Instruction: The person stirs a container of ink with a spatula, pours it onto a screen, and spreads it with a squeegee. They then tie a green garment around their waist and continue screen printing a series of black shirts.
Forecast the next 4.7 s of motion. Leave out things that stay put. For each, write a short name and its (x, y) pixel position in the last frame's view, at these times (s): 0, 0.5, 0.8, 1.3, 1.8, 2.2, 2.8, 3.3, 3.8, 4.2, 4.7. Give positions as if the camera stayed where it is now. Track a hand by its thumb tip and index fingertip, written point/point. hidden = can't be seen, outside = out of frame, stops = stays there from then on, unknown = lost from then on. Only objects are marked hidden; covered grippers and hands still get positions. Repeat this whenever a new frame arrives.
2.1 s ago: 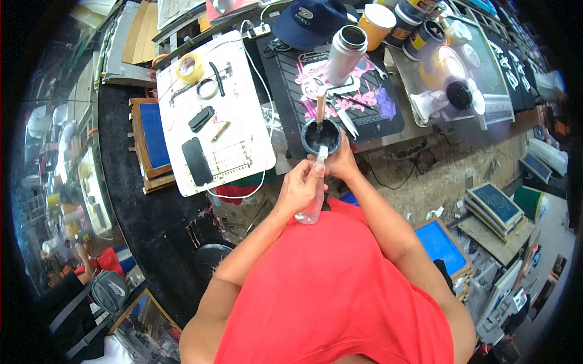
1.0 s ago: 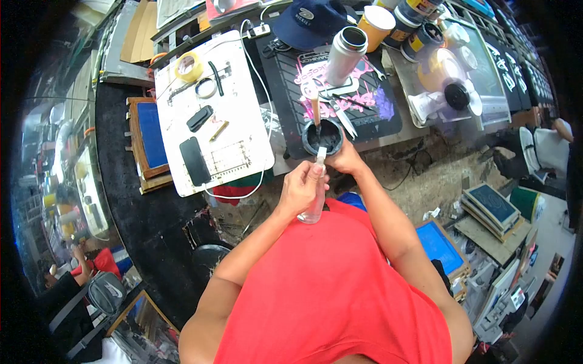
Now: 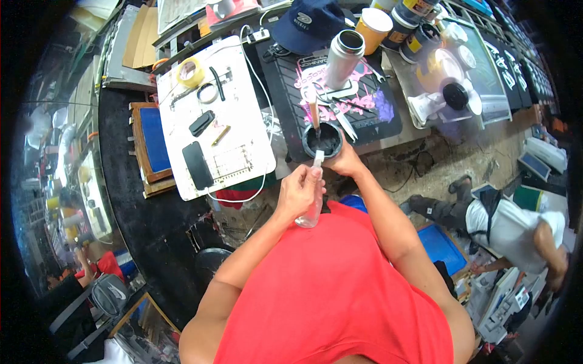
clear spray bottle: (312, 195) (313, 193) (312, 194) (313, 193) (309, 184) (276, 82) (283, 76) (286, 81) stops
left hand: (320, 166)/(320, 175) (320, 166)/(317, 173) (320, 165)/(316, 172) (320, 164)/(319, 173) (313, 168)/(307, 154) (281, 74)/(263, 68) (293, 83)/(273, 64) (275, 98)/(282, 96) (317, 115)/(313, 97) (322, 108)/(321, 92) (324, 106)/(324, 96)
right hand: (315, 162)/(326, 122) (315, 164)/(327, 123) (315, 163)/(327, 123) (315, 163)/(326, 124) (316, 162)/(327, 123) (332, 160)/(340, 130) (335, 54)/(360, 35) unknown

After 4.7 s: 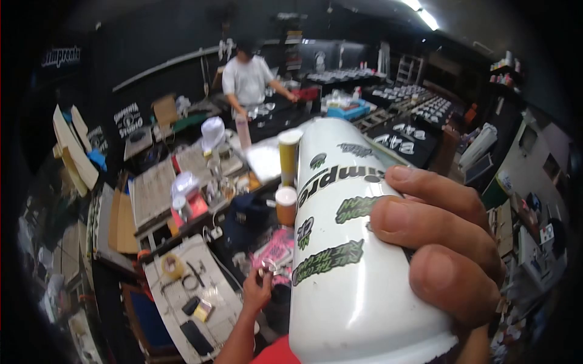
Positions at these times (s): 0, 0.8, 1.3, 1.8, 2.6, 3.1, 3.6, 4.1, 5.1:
black ink container: (280, 298) (280, 298) (280, 298) (286, 294) (278, 288) (280, 283) (277, 280) (278, 284) (273, 289)
wooden-handled ink spatula: (269, 281) (269, 281) hidden hidden (276, 294) (271, 289) (276, 286) (265, 287) (271, 292)
white steel flask with stickers: (360, 246) (273, 243) (275, 229) (276, 234) stops
left hand: (268, 272)/(267, 266) (334, 352)/(348, 343) (258, 265)/(257, 254) (274, 260)/(276, 282) (282, 301)/(282, 309) (277, 300)/(282, 306) (298, 304)/(298, 304) (256, 300)/(263, 308) (279, 299)/(278, 305)
right hand: (341, 279)/(414, 246) (267, 248)/(278, 226) (266, 239)/(283, 216) (288, 309)/(281, 282) (279, 304)/(283, 281) (278, 302)/(287, 282) (276, 297)/(288, 276) (278, 303)/(280, 278) (274, 306)/(281, 284)

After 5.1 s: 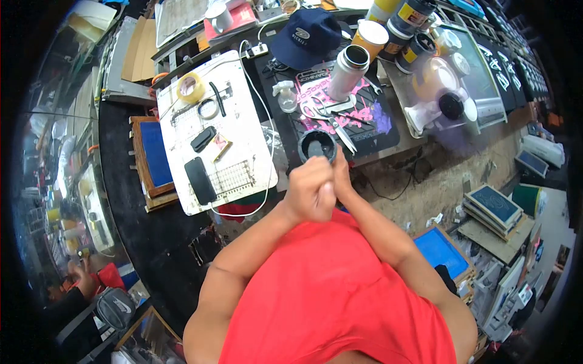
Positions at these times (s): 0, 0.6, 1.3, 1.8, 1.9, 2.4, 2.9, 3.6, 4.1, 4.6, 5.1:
black ink container: (318, 148) (320, 151) (319, 160) (324, 157) (328, 154) (326, 155) (325, 152) (325, 144) (331, 140) (350, 140) (357, 137)
wooden-handled ink spatula: (315, 152) (317, 157) (313, 170) (320, 162) (314, 156) (323, 158) (323, 161) (318, 151) (315, 147) (316, 127) (319, 132)
left hand: (331, 180)/(324, 184) (336, 183)/(328, 185) (326, 214)/(320, 215) (324, 203)/(321, 208) (323, 197)/(322, 200) (328, 206)/(321, 206) (335, 209)/(327, 208) (334, 177)/(327, 183) (323, 175)/(321, 178) (326, 119)/(333, 126) (326, 120)/(332, 131)
right hand: (308, 167)/(327, 139) (310, 167)/(329, 139) (315, 173)/(339, 132) (309, 169)/(325, 143) (309, 161)/(335, 140) (311, 162)/(334, 138) (310, 161)/(333, 141) (317, 159)/(339, 125) (310, 162)/(330, 132) stops

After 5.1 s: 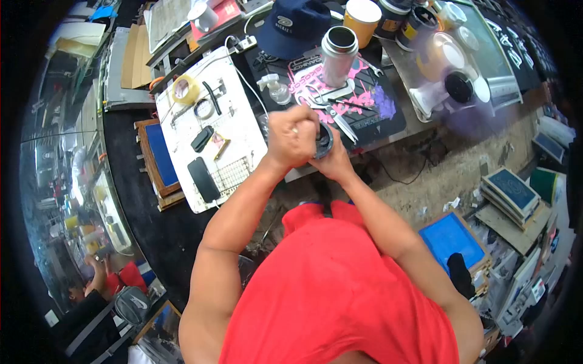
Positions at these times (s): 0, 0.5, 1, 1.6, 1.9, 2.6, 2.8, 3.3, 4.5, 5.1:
wooden-handled ink spatula: (296, 131) (286, 119) (302, 138) hidden hidden (288, 126) (293, 130) (303, 137) (285, 133) (282, 128)
left hand: (303, 117)/(311, 128) (299, 106)/(310, 117) (297, 108)/(304, 123) (301, 123)/(305, 135) (299, 113)/(307, 124) (296, 113)/(304, 126) (303, 120)/(309, 133) (304, 99)/(300, 122) (297, 123)/(300, 136) (297, 114)/(302, 128)

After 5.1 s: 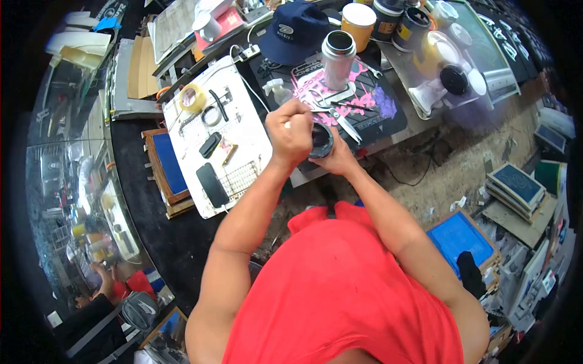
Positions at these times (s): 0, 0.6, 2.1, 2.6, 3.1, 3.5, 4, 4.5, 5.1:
black ink container: (321, 142) (321, 143) (324, 165) (451, 214) (507, 252) (514, 227) (544, 118) (541, 60) hidden
wooden-handled ink spatula: (289, 126) (298, 129) (315, 161) (479, 228) (519, 249) (515, 218) (558, 108) hidden hidden
left hand: (302, 112)/(308, 125) (305, 114)/(309, 127) (301, 130)/(311, 142) (478, 223)/(476, 211) (518, 251)/(521, 243) (551, 180)/(550, 173) (555, 104)/(554, 101) unknown
right hand: (312, 158)/(321, 125) (311, 159)/(318, 126) (319, 182)/(324, 146) (438, 217)/(454, 201) (504, 248)/(509, 244) (508, 224)/(516, 226) (542, 122)/(549, 116) unknown

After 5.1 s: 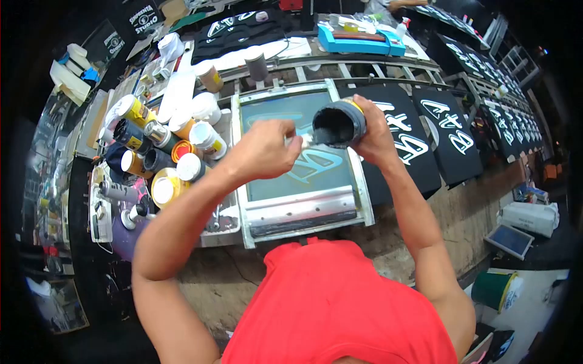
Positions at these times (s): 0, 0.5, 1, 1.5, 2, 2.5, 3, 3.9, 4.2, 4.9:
black ink container: (340, 125) (331, 119) (340, 112) (356, 111) (334, 101) (321, 101) (309, 71) (325, 86) (335, 92) (344, 98)
wooden-handled ink spatula: (312, 139) (299, 129) (280, 92) (288, 95) (255, 80) hidden hidden (297, 92) (275, 87) (257, 95)
left hand: (299, 136)/(287, 138) (269, 139)/(270, 145) (252, 100)/(251, 104) (271, 95)/(271, 92) (231, 82)/(230, 82) (286, 75)/(288, 75) (259, 66)/(256, 65) (275, 98)/(278, 103) (248, 93)/(250, 98) (235, 98)/(235, 95)
right hand: (344, 131)/(354, 98) (328, 134)/(338, 106) (332, 125)/(346, 113) (345, 121)/(361, 113) (329, 113)/(340, 97) (311, 110)/(321, 88) (305, 78)/(310, 53) (325, 96)/(337, 74) (328, 103)/(343, 90) (334, 110)/(350, 97)

